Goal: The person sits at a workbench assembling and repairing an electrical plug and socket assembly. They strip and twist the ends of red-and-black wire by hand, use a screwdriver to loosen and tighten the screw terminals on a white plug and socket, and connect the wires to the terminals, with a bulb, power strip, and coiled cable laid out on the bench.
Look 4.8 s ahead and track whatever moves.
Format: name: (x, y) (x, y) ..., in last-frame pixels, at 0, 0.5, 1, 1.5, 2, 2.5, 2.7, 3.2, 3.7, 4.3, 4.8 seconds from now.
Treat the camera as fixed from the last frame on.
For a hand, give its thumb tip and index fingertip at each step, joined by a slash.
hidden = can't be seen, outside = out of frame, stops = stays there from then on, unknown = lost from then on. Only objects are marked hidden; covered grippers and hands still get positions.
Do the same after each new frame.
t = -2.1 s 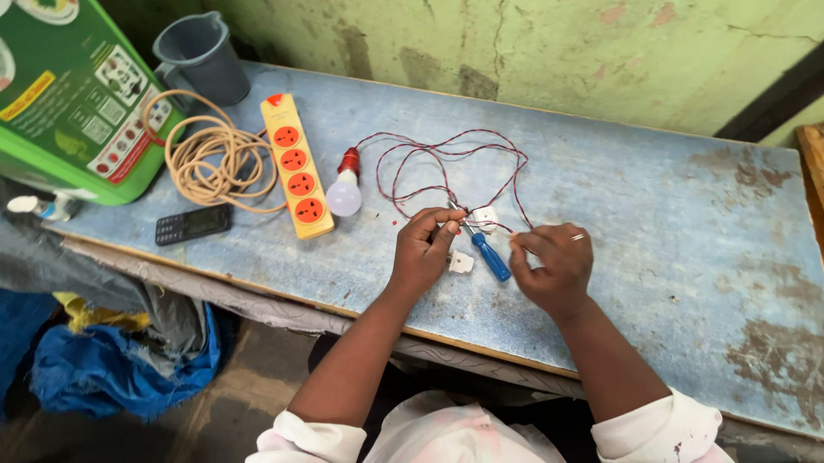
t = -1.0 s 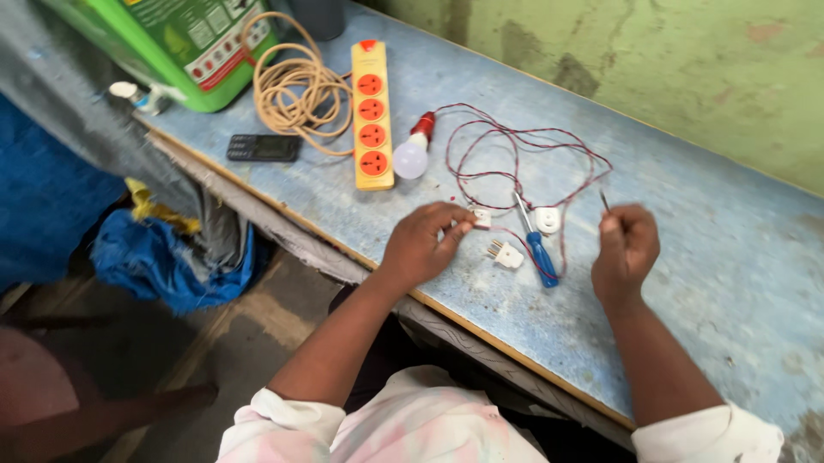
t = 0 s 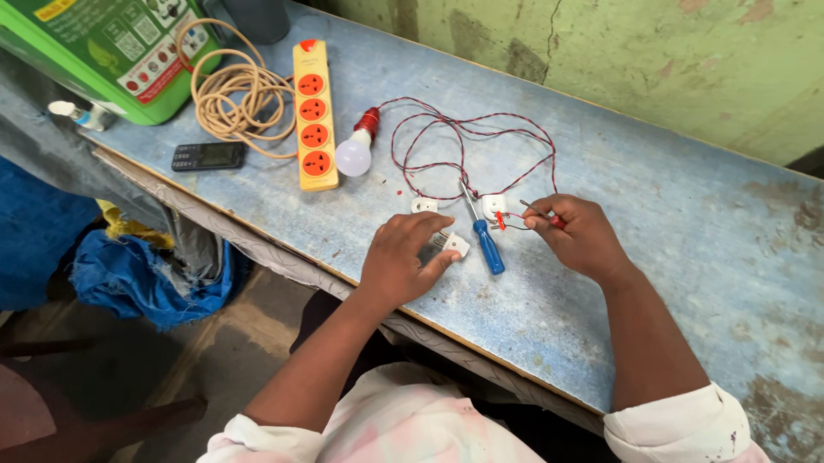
red plug insert with metal pins: (500, 221) (490, 227) (492, 233) (497, 222) (494, 219) (484, 206) stops
small red-handled screwdriver: (548, 217) (548, 220) (539, 238) (533, 240) (519, 234) (514, 222) (512, 218) (508, 217) (505, 223) (514, 214) (517, 209)
twisted red-and-black wire: (485, 134) (483, 136) (494, 137) (499, 133) (496, 127) (488, 119) stops
left hand: (457, 257)/(450, 218) (480, 260)/(469, 210) (495, 243)/(497, 223) (497, 230)/(498, 210) (488, 218)/(490, 210) (474, 212)/(480, 206) (472, 207)/(476, 205) (474, 203)/(478, 205) (475, 207)/(479, 210) stops
right hand: (528, 221)/(529, 217) (521, 229)/(517, 224) (513, 246)/(511, 237) (503, 240)/(500, 220) (492, 230)/(495, 212) (487, 216)/(493, 199) (487, 213)/(491, 197) (484, 211)/(486, 194) (486, 209)/(485, 199) stops

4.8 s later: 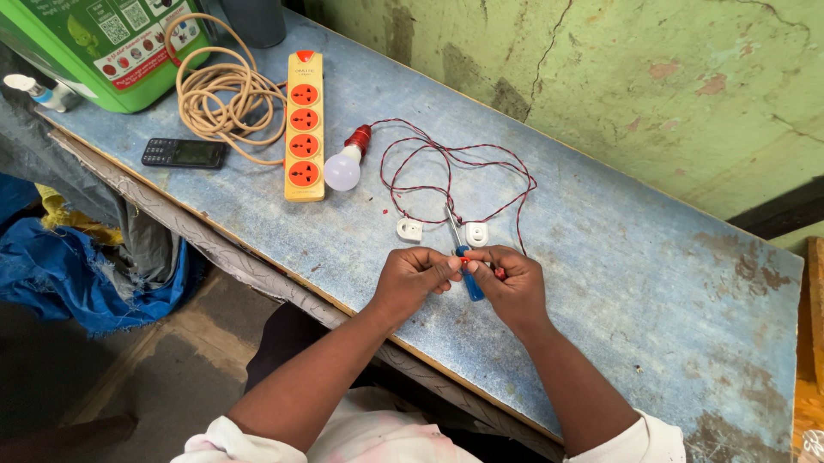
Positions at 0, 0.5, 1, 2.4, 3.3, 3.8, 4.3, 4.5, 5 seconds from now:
small red-handled screwdriver: (497, 271) (497, 267) (492, 264) (487, 262) (486, 254) (480, 255) stops
left hand: (454, 262)/(456, 271) (449, 260)/(453, 240) (453, 260)/(455, 242) (444, 255)/(453, 242) (449, 255)/(456, 241) (451, 255)/(457, 240) (450, 258)/(455, 249) (449, 257)/(453, 239) (449, 261)/(464, 247)
right hand: (469, 266)/(467, 254) (475, 265)/(471, 258) (469, 262)/(467, 253) (462, 262)/(463, 253) (469, 257)/(468, 251) (462, 259)/(463, 243) (459, 262)/(455, 240) (459, 263)/(452, 244) (457, 265)/(448, 252)

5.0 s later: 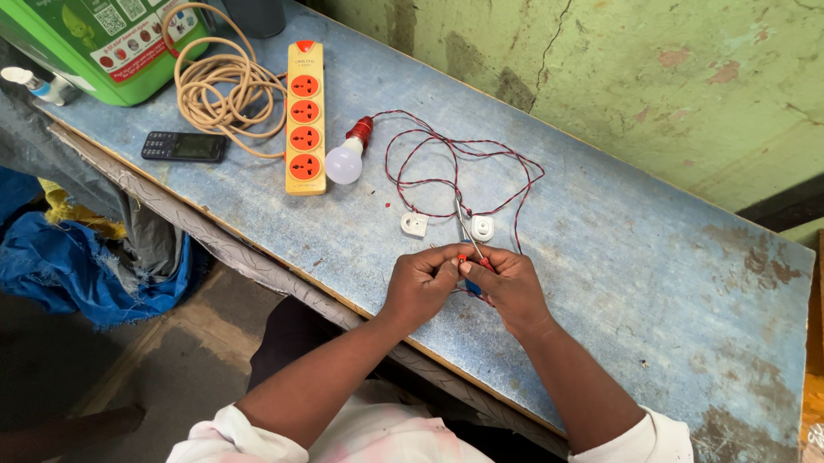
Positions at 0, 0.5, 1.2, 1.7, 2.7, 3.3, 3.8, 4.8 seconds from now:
red plug insert with metal pins: (462, 260) (463, 257) (446, 279) (446, 279) (444, 281) (444, 278) (441, 278) (437, 243)
small red-handled screwdriver: (484, 261) (485, 259) (469, 280) (465, 284) (466, 290) (465, 285) (460, 288) (478, 256)
left hand: (456, 263)/(472, 249) (460, 258)/(476, 245) (439, 283)/(438, 276) (436, 284)/(434, 278) (437, 292)/(434, 283) (436, 286)/(431, 278) (432, 285)/(432, 273) (432, 248)/(436, 231)
right hand: (465, 267)/(456, 253) (467, 263)/(458, 256) (455, 284)/(457, 273) (452, 285)/(453, 275) (454, 293)/(453, 284) (454, 284)/(454, 277) (457, 284)/(453, 274) (484, 259)/(484, 256)

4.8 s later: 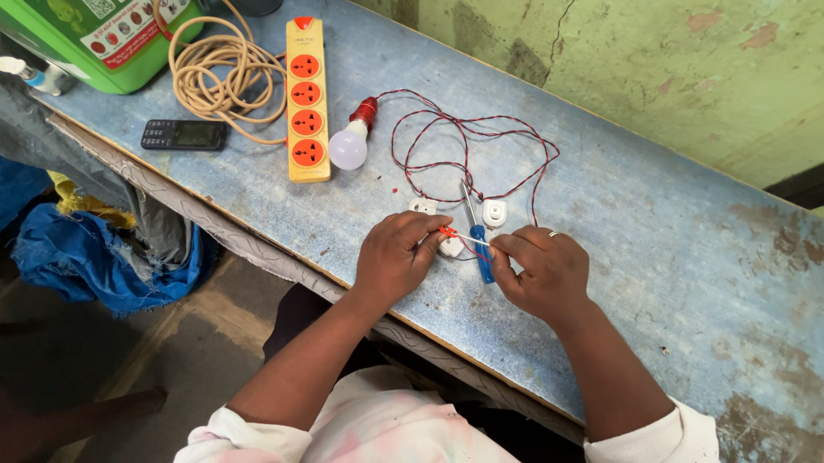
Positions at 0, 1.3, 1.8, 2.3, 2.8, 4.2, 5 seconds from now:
small red-handled screwdriver: (489, 246) (483, 250) (479, 252) (474, 250) (479, 251) (489, 241) (507, 238)
left hand: (441, 237)/(445, 220) (440, 241)/(448, 232) (436, 248)/(446, 239) (433, 241)/(443, 233) (435, 239)/(448, 232) (435, 234)/(449, 230) (441, 218)/(449, 220)
right hand: (496, 249)/(495, 246) (486, 254)/(486, 250) (483, 258)/(481, 252) (475, 259)/(473, 246) (481, 257)/(480, 247) (492, 250)/(493, 243) (502, 243)/(510, 237)

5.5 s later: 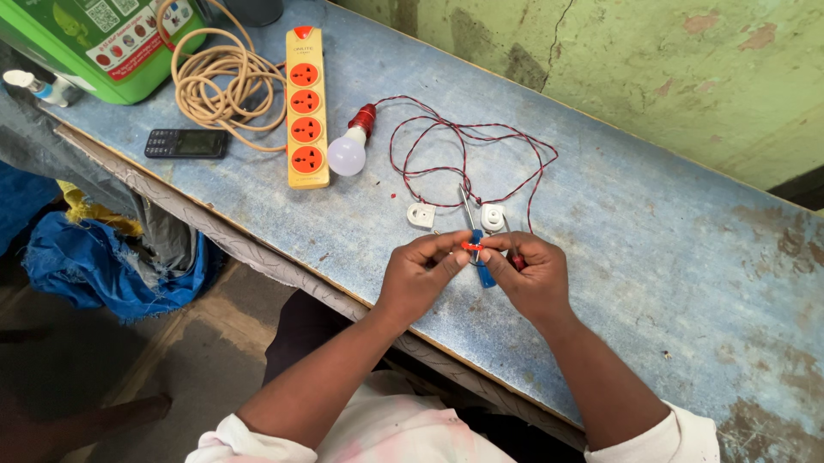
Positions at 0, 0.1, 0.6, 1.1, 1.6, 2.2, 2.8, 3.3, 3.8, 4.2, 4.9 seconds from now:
small red-handled screwdriver: (515, 256) (514, 256) (509, 248) (500, 265) (497, 265) (495, 262) (496, 260) (508, 247) (502, 257) stops
left hand: (466, 259)/(470, 239) (469, 266)/(470, 238) (472, 273)/(473, 245) (466, 266)/(462, 244) (459, 266)/(461, 253) (457, 260)/(463, 238) (466, 265)/(466, 240) (477, 263)/(476, 236) (467, 253)/(469, 234) (463, 253)/(466, 240) (473, 253)/(472, 233)
right hand: (483, 254)/(484, 244) (485, 255)/(485, 246) (488, 255)/(486, 250) (466, 277)/(469, 247) (462, 273)/(466, 253) (461, 268)/(466, 241) (469, 258)/(474, 235) (484, 248)/(478, 238) (470, 262)/(476, 243) (468, 260)/(472, 246) (472, 261)/(491, 245)

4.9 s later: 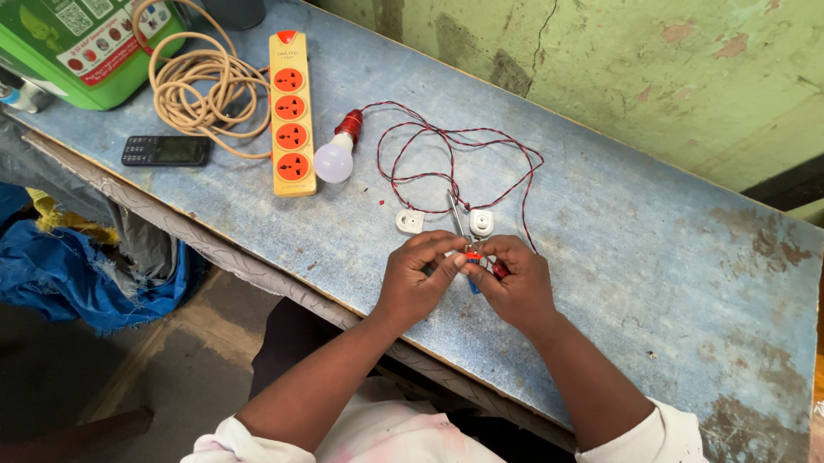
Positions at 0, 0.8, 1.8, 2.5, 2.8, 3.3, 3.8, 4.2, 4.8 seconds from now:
red plug insert with metal pins: (471, 256) (428, 231) (430, 239) (430, 241) (430, 243) (432, 244) (429, 239) (428, 242) (421, 239)
small red-handled screwdriver: (496, 268) (490, 243) (473, 245) (472, 251) (470, 251) (481, 257) (480, 253) (471, 250) (475, 259)
left hand: (464, 261)/(463, 240) (421, 234)/(424, 221) (423, 239)/(427, 229) (422, 240)/(428, 230) (423, 241)/(428, 231) (426, 242)/(432, 233) (421, 238)/(426, 228) (423, 241)/(428, 231) (412, 239)/(418, 230)
right hand: (463, 268)/(481, 252) (491, 249)/(484, 231) (477, 257)/(476, 243) (471, 261)/(474, 246) (473, 262)/(472, 248) (488, 266)/(481, 249) (479, 258)/(482, 246) (471, 264)/(471, 246) (473, 266)/(480, 258)

